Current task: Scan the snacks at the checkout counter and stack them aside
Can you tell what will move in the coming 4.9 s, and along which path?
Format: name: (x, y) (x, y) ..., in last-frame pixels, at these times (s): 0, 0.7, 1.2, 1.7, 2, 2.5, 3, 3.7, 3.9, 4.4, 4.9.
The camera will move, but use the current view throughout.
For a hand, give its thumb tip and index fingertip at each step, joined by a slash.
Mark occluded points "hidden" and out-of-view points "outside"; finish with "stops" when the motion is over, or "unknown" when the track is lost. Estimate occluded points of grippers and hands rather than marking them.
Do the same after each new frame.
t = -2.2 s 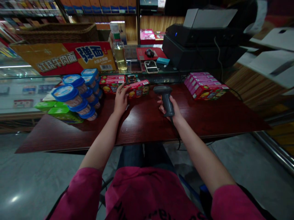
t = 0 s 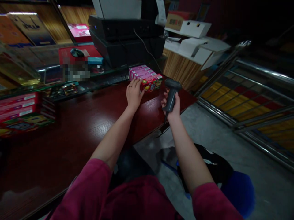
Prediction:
black barcode scanner: (172, 94) (129, 98) (107, 102) (108, 103) (110, 101) (109, 102) (109, 103) (110, 103) (110, 103) (81, 114) (96, 106)
red snack box: (152, 84) (88, 100) (73, 101) (76, 101) (74, 99) (83, 107) (65, 120) (68, 121) (62, 124) (29, 126) (3, 133)
left hand: (144, 90)/(144, 79) (78, 111)/(79, 99) (65, 113)/(65, 102) (66, 111)/(64, 102) (66, 112)/(63, 102) (80, 113)/(77, 100) (58, 129)/(63, 115) (66, 126)/(71, 116) (56, 130)/(62, 120) (16, 134)/(21, 121) (37, 136)/(31, 116)
right hand: (176, 91)/(169, 91) (131, 90)/(123, 96) (106, 96)/(104, 101) (104, 98)/(101, 101) (109, 94)/(105, 100) (108, 94)/(103, 99) (107, 95)/(104, 101) (108, 94)/(104, 100) (108, 94)/(105, 100) (77, 105)/(74, 114) (93, 97)/(89, 105)

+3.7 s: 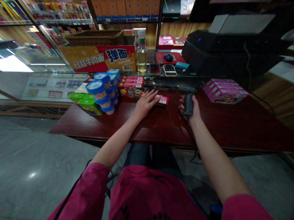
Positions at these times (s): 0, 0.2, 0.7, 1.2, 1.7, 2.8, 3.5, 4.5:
black barcode scanner: (188, 100) (188, 100) (167, 99) (177, 98) (243, 111) (201, 102) (189, 101) (176, 103)
red snack box: (157, 100) (153, 99) (134, 93) (129, 91) stops
pink snack box: (230, 96) (230, 96) (230, 96) (230, 96) (230, 96) (175, 93) (167, 91) (136, 104)
left hand: (155, 102)/(161, 97) (149, 102)/(155, 97) (131, 94)/(136, 89) (140, 100)/(147, 88) (207, 108)/(216, 93) (162, 97)/(168, 92) (156, 96)/(161, 90) (134, 110)/(138, 100)
right hand: (193, 92)/(184, 96) (193, 93)/(184, 96) (170, 92)/(161, 97) (181, 90)/(172, 95) (250, 109)/(236, 108) (206, 95)/(195, 100) (194, 94)/(184, 99) (178, 97)/(172, 101)

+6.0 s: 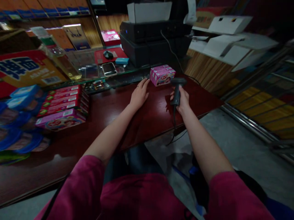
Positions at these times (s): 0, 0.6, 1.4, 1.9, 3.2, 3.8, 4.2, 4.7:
black barcode scanner: (177, 90) (183, 89) (137, 97) (138, 98) (109, 109) (130, 98) (169, 88) (178, 83)
pink snack box: (165, 77) (166, 80) (117, 92) (118, 93) (63, 127) (58, 126) stops
left hand: (147, 93)/(150, 79) (155, 85)/(159, 77) (106, 101)/(110, 93) (107, 101)/(110, 93) (61, 137)/(66, 123) (79, 132)/(82, 118) (140, 106)/(144, 93) (158, 83)/(157, 68)
right hand: (180, 82)/(175, 88) (188, 82)/(181, 86) (137, 89)/(132, 96) (137, 89)/(133, 96) (107, 101)/(103, 108) (131, 90)/(127, 97) (173, 80)/(166, 85) (181, 76)/(174, 81)

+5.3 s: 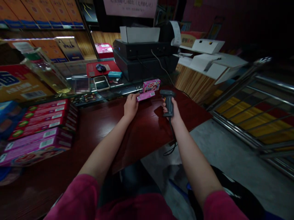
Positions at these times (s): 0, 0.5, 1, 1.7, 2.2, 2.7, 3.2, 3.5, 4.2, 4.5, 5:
black barcode scanner: (168, 101) (132, 115) (131, 116) (107, 127) (96, 133) (106, 126) (156, 103) (166, 96) (169, 96) (159, 100) (129, 118)
pink snack box: (146, 96) (112, 108) (110, 109) (79, 156) (33, 168) (39, 161) (31, 163) stops
pink snack box: (152, 86) (152, 86) (152, 86) (152, 86) (152, 86) (152, 86) (152, 86) (152, 86) (149, 92) (122, 108) (105, 115)
left hand: (136, 102)/(139, 95) (100, 117)/(102, 110) (99, 118)/(101, 111) (53, 170)/(53, 158) (3, 194)/outside (31, 177)/(33, 159) (130, 125)/(132, 113) (144, 104)/(142, 95) (143, 99)/(141, 96) (113, 117)/(114, 110) (95, 124)/(96, 117)
right hand: (171, 95)/(164, 99) (132, 107)/(128, 113) (129, 109)/(126, 115) (103, 118)/(101, 127) (93, 124)/(90, 133) (104, 118)/(101, 125) (158, 97)/(153, 101) (170, 91)/(164, 94) (172, 89)/(167, 92) (160, 94)/(156, 98) (129, 111)/(124, 117)

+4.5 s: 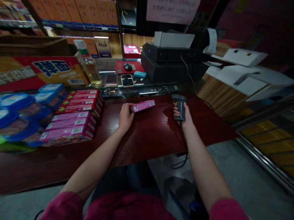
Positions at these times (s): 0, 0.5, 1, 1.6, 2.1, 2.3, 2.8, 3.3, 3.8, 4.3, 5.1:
black barcode scanner: (180, 106) (149, 117) (149, 117) (139, 119) (118, 125) (120, 124) (120, 126) (136, 124) (148, 126) (146, 127) (190, 109)
pink snack box: (143, 106) (127, 109) (125, 108) (91, 152) (61, 153) (59, 157) (59, 155) (97, 153) (124, 116) (125, 115) (172, 102)
left hand: (132, 112)/(135, 106) (116, 116)/(118, 110) (117, 116)/(118, 109) (79, 161)/(71, 155) (52, 163)/(33, 152) (55, 164)/(48, 150) (56, 159)/(39, 144) (85, 162)/(84, 150) (112, 124)/(117, 117) (114, 123)/(118, 116) (163, 105)/(167, 97)
right hand: (183, 100)/(177, 103) (150, 110)/(144, 115) (150, 110)/(145, 115) (141, 112)/(136, 118) (117, 116)/(116, 124) (120, 116)/(116, 123) (120, 118)/(114, 125) (135, 115)/(132, 120) (149, 118)/(144, 124) (145, 121)/(143, 126) (195, 102)/(191, 108)

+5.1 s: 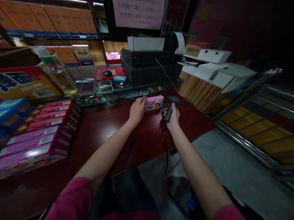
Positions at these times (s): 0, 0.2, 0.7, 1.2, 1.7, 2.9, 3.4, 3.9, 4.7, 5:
black barcode scanner: (170, 108) (168, 107) (167, 107) (147, 115) (83, 149) (122, 143) (126, 139) (169, 112) (172, 108) (168, 110)
pink snack box: (28, 160) (28, 160) (28, 160) (28, 160) (28, 160) (100, 126) (101, 126) (138, 117) (157, 93) (156, 94)
pink snack box: (154, 103) (156, 96) (155, 92) stops
left hand: (145, 107)/(148, 99) (149, 98)/(151, 92) (147, 95)/(150, 87) (120, 133)/(127, 124) (33, 167)/outside (87, 133)/(93, 126) (92, 135)/(93, 122) (128, 121)/(131, 111) (149, 97)/(153, 91) (145, 103)/(147, 90)
right hand: (173, 100)/(171, 107) (170, 101)/(169, 107) (168, 102)/(166, 106) (147, 109)/(145, 114) (77, 142)/(78, 147) (119, 139)/(120, 140) (124, 134)/(123, 137) (170, 104)/(166, 109) (173, 103)/(170, 107) (170, 104)/(166, 109)

